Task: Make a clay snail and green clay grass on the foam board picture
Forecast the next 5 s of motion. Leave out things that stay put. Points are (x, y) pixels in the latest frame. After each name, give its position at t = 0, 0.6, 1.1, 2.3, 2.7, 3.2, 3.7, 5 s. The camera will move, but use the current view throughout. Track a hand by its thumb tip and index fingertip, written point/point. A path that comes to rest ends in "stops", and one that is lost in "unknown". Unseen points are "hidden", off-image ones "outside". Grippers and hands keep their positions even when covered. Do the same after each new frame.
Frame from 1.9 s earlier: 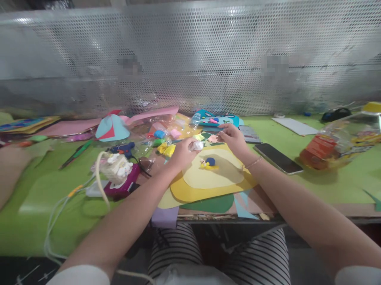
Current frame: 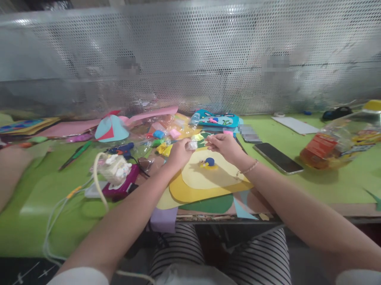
left hand: (193, 149)/(193, 145) (187, 155)/(193, 148) (190, 151)/(199, 145) (192, 152)/(196, 149) (192, 152)/(196, 149) (193, 151)/(198, 150) (194, 151)/(199, 150) (193, 161)/(202, 162)
right hand: (204, 139)/(206, 142) (207, 153)/(202, 157) (205, 153)/(201, 155) (203, 148)/(203, 147) (203, 146)/(205, 148) (203, 150)/(203, 152) (211, 157)/(202, 160) (210, 158)/(207, 161)

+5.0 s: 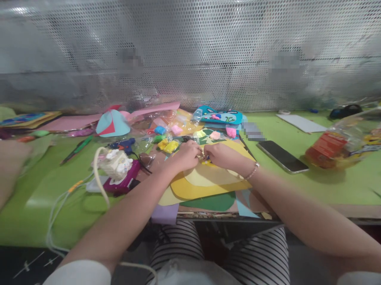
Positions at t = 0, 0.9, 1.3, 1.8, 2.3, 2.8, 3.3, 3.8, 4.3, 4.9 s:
white clay lump: hidden hidden hidden hidden hidden (193, 149) (195, 144) (194, 140) (195, 145) (194, 142)
left hand: (194, 158)/(203, 159) (194, 157)/(202, 158) (195, 157)/(203, 159) (195, 157)/(203, 158) (195, 155)/(202, 157) (190, 154)/(191, 145) (194, 150)/(193, 144) (202, 140)/(199, 138) (205, 148)/(203, 142) (198, 145)/(194, 140)
right hand: (211, 155)/(208, 158) (212, 156)/(207, 159) (211, 157)/(207, 160) (212, 155)/(206, 159) (210, 157)/(203, 162) (211, 157)/(205, 162) (210, 151)/(198, 147) (210, 146)/(194, 137) (213, 150)/(194, 152) (217, 146)/(200, 142)

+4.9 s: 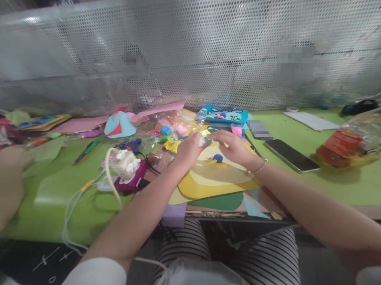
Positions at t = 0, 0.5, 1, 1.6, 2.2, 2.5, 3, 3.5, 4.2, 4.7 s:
white clay lump: (201, 141) (176, 146) stops
yellow clay in clear plastic bag: (170, 145) hidden hidden hidden hidden (198, 134) (205, 144) (203, 142) (168, 140) (168, 140)
left hand: (203, 144)/(199, 139) (181, 148)/(181, 137) (177, 146)/(175, 140) (179, 143)/(176, 137) (173, 137)/(172, 132) (198, 137)/(202, 126) (212, 149)/(211, 135) (209, 146)/(208, 134) (197, 152)/(193, 146) (193, 149)/(193, 143)
right hand: (222, 145)/(206, 141) (221, 143)/(210, 144) (218, 147)/(209, 150) (217, 148)/(207, 151) (217, 148)/(207, 150) (217, 140)/(205, 136) (212, 143)/(210, 145) (214, 141)/(215, 142) (212, 138)/(217, 137) (209, 143)/(214, 147)

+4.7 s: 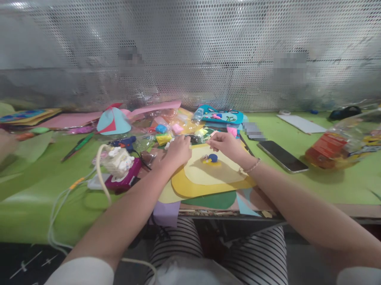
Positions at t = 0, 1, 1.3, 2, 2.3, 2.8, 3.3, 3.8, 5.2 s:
left hand: (189, 149)/(189, 143) (197, 151)/(198, 151) (196, 152)/(198, 151) (196, 152)/(198, 153) (196, 153)/(198, 154) (196, 152)/(198, 153) (198, 152)/(200, 151) (206, 143)/(203, 149) (201, 136)/(197, 135)
right hand: (205, 143)/(210, 146) (202, 152)/(203, 152) (203, 148)/(202, 151) (205, 149)/(201, 148) (203, 152)/(201, 148) (204, 149)/(201, 146) (204, 145)/(204, 148) (206, 140)/(208, 139) (207, 135)/(210, 139)

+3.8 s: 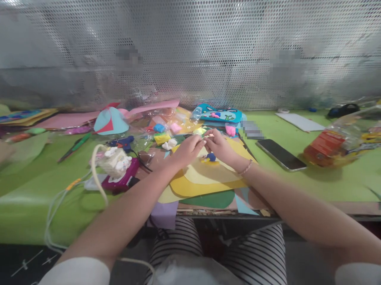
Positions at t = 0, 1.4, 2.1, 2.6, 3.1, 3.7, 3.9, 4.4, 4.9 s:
left hand: (205, 142)/(201, 148) (199, 135)/(196, 134) (201, 133)/(199, 139) (201, 135)/(196, 139) (200, 150)/(202, 147) (199, 152)/(203, 153) (197, 153)/(203, 153) (198, 153)/(204, 155) (200, 155)/(205, 156)

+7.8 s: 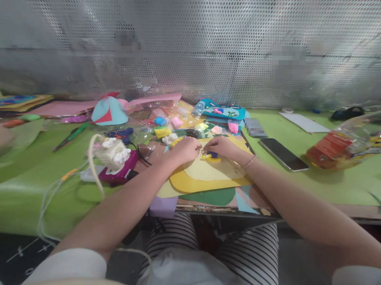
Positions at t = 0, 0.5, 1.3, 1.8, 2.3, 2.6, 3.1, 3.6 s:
left hand: (198, 151)/(202, 151) (199, 150)/(208, 149) (199, 150)/(208, 150) (200, 152)/(208, 154) (201, 151)/(209, 152) (200, 151)/(209, 152) (196, 147)/(205, 146) (186, 140)/(182, 132)
right hand: (206, 150)/(204, 152) (216, 141)/(211, 145) (218, 141)/(215, 147) (215, 149)/(217, 157) (214, 150)/(210, 153) (216, 148)/(213, 149) unknown

